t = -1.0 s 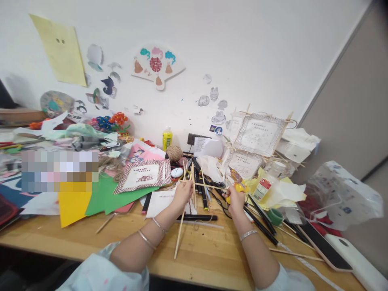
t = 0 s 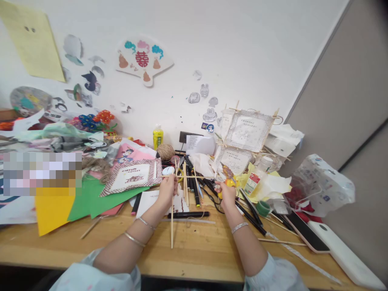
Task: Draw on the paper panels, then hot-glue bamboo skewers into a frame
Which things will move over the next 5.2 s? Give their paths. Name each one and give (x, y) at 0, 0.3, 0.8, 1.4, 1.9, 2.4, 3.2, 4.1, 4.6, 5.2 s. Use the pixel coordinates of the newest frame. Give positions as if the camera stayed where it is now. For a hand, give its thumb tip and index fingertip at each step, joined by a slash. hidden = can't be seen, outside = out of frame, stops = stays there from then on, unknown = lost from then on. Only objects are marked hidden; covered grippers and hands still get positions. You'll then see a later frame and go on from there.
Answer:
yellow hot glue gun: (229, 182) (227, 182) (227, 181) (225, 181) (222, 181) (222, 181) (223, 181) (225, 181) (223, 181) (220, 184)
right hand: (217, 181)/(219, 182) (218, 177)/(218, 182) (219, 177)/(220, 179) (217, 177)/(219, 180) (214, 178)/(215, 180) (213, 178)/(215, 182) (214, 180)/(218, 185) (216, 180)/(218, 179) (215, 178)/(216, 180) (225, 173)/(219, 184)

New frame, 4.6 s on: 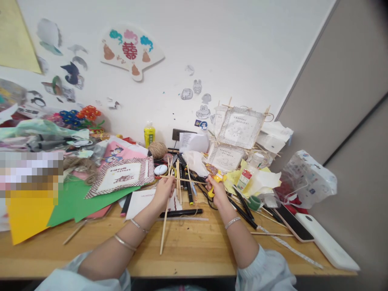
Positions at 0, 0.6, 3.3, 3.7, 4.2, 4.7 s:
right hand: (208, 175)/(210, 177) (218, 171)/(212, 182) (208, 175)/(211, 179) (206, 176)/(209, 179) (212, 174)/(213, 179) (213, 176)/(214, 179)

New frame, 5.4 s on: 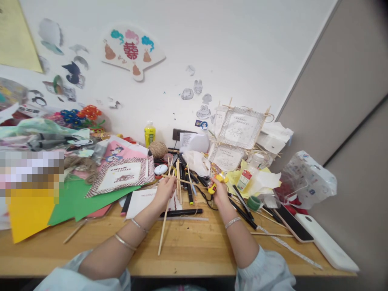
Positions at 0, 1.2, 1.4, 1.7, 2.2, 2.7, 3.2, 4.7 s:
yellow hot glue gun: (217, 179) (216, 180) (216, 179) (217, 179) (214, 180) (215, 179) hidden (208, 178)

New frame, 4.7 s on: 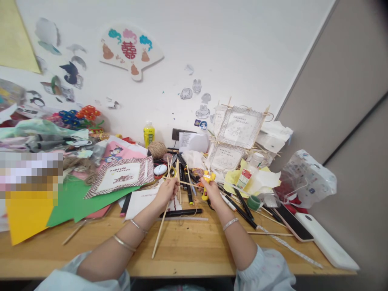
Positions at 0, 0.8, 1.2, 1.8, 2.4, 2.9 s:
right hand: (201, 178)/(199, 181) (201, 178)/(199, 181) (199, 182)/(199, 182) (206, 177)/(202, 178) (210, 174)/(207, 175) (203, 177)/(207, 178)

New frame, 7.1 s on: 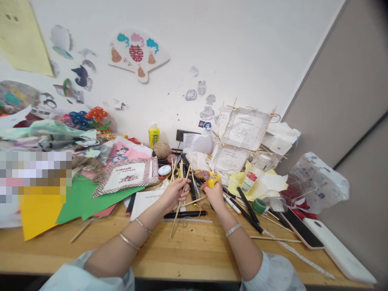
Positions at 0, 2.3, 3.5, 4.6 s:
long bamboo skewer: (180, 202) (180, 202) (172, 187) (170, 194)
bamboo skewer crosspiece: (194, 201) hidden (186, 198) (198, 176)
left hand: (189, 180)/(190, 182) (188, 180)/(190, 182) (178, 171)/(179, 172) (186, 176)/(186, 179)

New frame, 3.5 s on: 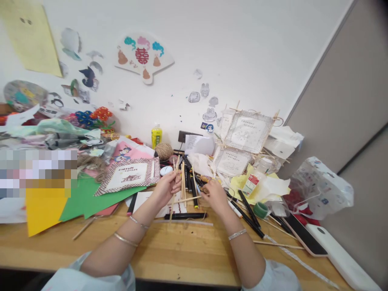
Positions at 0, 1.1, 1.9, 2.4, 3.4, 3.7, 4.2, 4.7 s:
bamboo skewer crosspiece: (187, 199) (200, 177) (200, 176) (200, 176) (200, 177) (199, 179) (198, 179) (196, 180)
left hand: (180, 172)/(181, 173) (187, 177)/(187, 180) (186, 178)/(188, 180) (186, 178)/(188, 180) (187, 178)/(187, 181) (187, 177)/(186, 180) (185, 173)/(184, 183) (183, 173)/(180, 185)
right hand: (203, 191)/(204, 191) (209, 184)/(204, 180) (210, 184)/(206, 180) (210, 184)/(205, 181) (206, 185)/(203, 180) (206, 185)/(202, 183) (206, 186)/(202, 184) (204, 187)/(200, 186)

